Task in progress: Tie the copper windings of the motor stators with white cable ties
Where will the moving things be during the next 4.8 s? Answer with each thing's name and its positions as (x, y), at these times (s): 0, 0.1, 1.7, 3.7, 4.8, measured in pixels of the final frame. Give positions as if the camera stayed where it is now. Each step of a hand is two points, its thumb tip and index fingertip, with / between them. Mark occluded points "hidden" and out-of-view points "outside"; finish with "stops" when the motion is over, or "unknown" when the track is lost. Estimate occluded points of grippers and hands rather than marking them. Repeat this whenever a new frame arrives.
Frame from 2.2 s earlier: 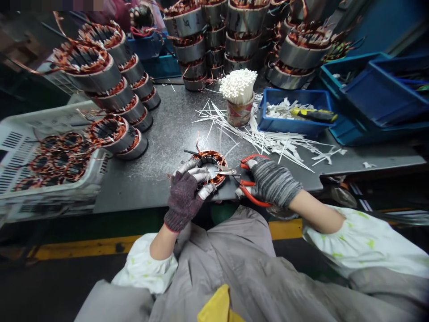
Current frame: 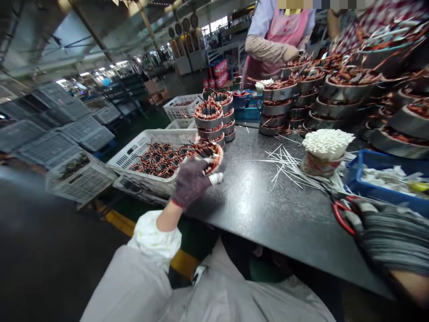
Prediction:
copper-wound motor stator: (205, 159) (198, 145) (201, 142) stops
copper-wound motor stator: hidden hidden (276, 96) (274, 199) (268, 197)
copper-wound motor stator: hidden hidden (271, 112) (269, 123) (269, 123)
copper-wound motor stator: hidden hidden (270, 123) (267, 140) (267, 140)
copper-wound motor stator: hidden hidden (263, 136) (265, 151) (265, 151)
left hand: (223, 175)/(215, 165) (214, 158)/(204, 153) (293, 96)/(277, 93) (245, 177)/(255, 176) (265, 214)/(277, 209)

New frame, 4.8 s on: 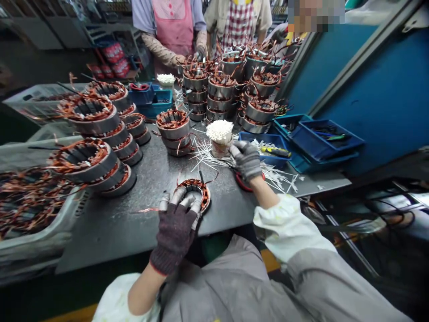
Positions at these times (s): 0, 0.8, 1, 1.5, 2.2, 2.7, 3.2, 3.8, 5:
copper-wound motor stator: (192, 197) (194, 198) (195, 197) (196, 198) (195, 197) (195, 197) (198, 200) (200, 203) (196, 197)
white cable tie: hidden (216, 209) (216, 223) (208, 212) (207, 207) (216, 202) (208, 202) (224, 194) (219, 177)
left hand: (194, 215)/(201, 205) (199, 215)/(203, 203) (201, 215)/(202, 204) (200, 206)/(187, 191) (203, 214)/(207, 204) (206, 211)/(207, 205) (207, 217)/(207, 214) (199, 223)/(201, 218) (201, 213)/(204, 205)
right hand: (225, 147)/(225, 151) (238, 235)/(234, 238) (237, 245)/(233, 249) (214, 219)/(210, 217) (208, 209)/(206, 209) (225, 192)/(222, 204) (206, 166)/(200, 175) (210, 213)/(203, 214) (243, 201)/(238, 200)

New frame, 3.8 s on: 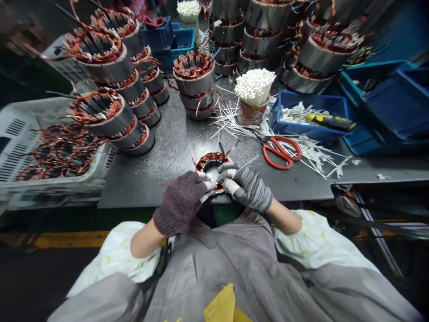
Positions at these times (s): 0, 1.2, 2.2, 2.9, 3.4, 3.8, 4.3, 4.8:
copper-wound motor stator: (214, 171) (211, 164) (210, 165) (210, 163) (210, 162) (210, 163) (211, 168) (211, 168)
white cable tie: (245, 165) (242, 144) (242, 144) (242, 144) (242, 144) (242, 144) (242, 144) hidden
white cable tie: hidden (247, 160) (221, 181) (224, 179) (224, 177) (233, 175) (243, 172) (244, 138)
left hand: (212, 191)/(215, 186) (215, 181)/(220, 173) (215, 178)/(216, 172) (218, 176)/(219, 172) (219, 183)/(223, 175) (218, 180)/(218, 173) (200, 182)/(210, 178) (205, 186)/(213, 182)
right hand: (225, 182)/(216, 183) (270, 175)/(263, 173) (232, 192)/(221, 191) (229, 180)/(232, 182) (223, 181)/(222, 182) unknown

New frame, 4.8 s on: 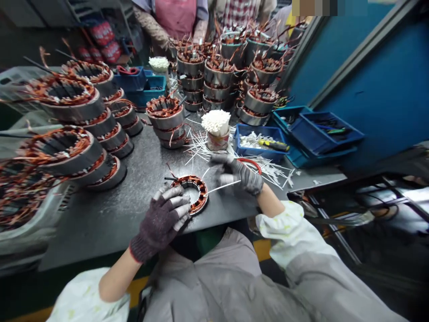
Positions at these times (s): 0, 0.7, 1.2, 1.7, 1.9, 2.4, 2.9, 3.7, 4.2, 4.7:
white cable tie: hidden (231, 166) (208, 213) (196, 202) (196, 195) (201, 202) (202, 200) (199, 199) (201, 203) (236, 178)
left hand: (185, 214)/(193, 209) (192, 210)/(198, 200) (193, 209)/(197, 199) (193, 204)/(193, 190) (195, 201)/(192, 187) (195, 202)/(196, 197) (196, 204)/(198, 197) (199, 208)/(199, 198) (195, 208)/(196, 201) (201, 217)/(201, 212)
right hand: (216, 175)/(212, 162) (245, 174)/(245, 172) (226, 237)/(217, 239) (208, 220)/(199, 220) (212, 216)/(202, 216) (206, 204)/(207, 205) (203, 205)/(203, 204) (204, 203)/(206, 202) (201, 205)/(207, 210) (202, 197)/(202, 199)

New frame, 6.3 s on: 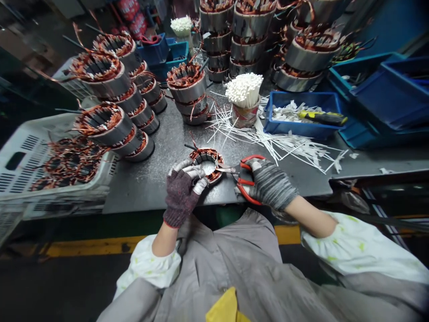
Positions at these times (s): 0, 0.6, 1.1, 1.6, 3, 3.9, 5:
red-handled scissors: (244, 176) (240, 175) (245, 178) (246, 183) (270, 153) stops
copper-wound motor stator: (206, 167) (205, 166) (204, 167) (203, 167) (109, 142) (80, 106) (80, 106)
copper-wound motor stator: (186, 82) (186, 82) (186, 82) (186, 82) (186, 82) (185, 77) (214, 169)
left hand: (204, 180)/(203, 175) (204, 181)/(203, 178) (203, 182)/(203, 179) (191, 181)/(192, 168) (134, 162)/(121, 140) (199, 87)/(189, 90) (191, 157)/(199, 152)
right hand: (238, 186)/(243, 166) (234, 179)/(243, 162) (238, 180)/(249, 165) (241, 189)/(246, 172) (234, 178)/(233, 172) (240, 174)/(233, 170) (242, 155)/(244, 155)

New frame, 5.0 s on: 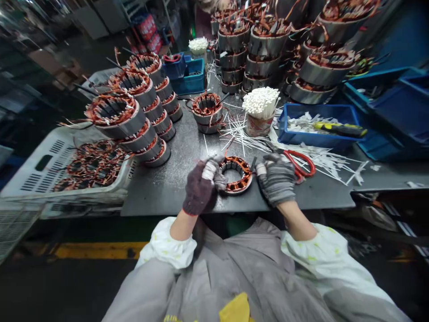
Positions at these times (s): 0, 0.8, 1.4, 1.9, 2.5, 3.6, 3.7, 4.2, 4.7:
white cable tie: hidden hidden hidden (251, 191) (240, 187) (257, 192) (247, 188) (251, 191) (256, 171)
left hand: (213, 163)/(218, 158) (244, 211)/(252, 201) (229, 192)/(236, 186) (232, 188)/(236, 179) (233, 182)/(231, 167) (241, 188)/(243, 181) (240, 189)/(242, 181) (243, 197)/(243, 193) (238, 198)/(237, 194)

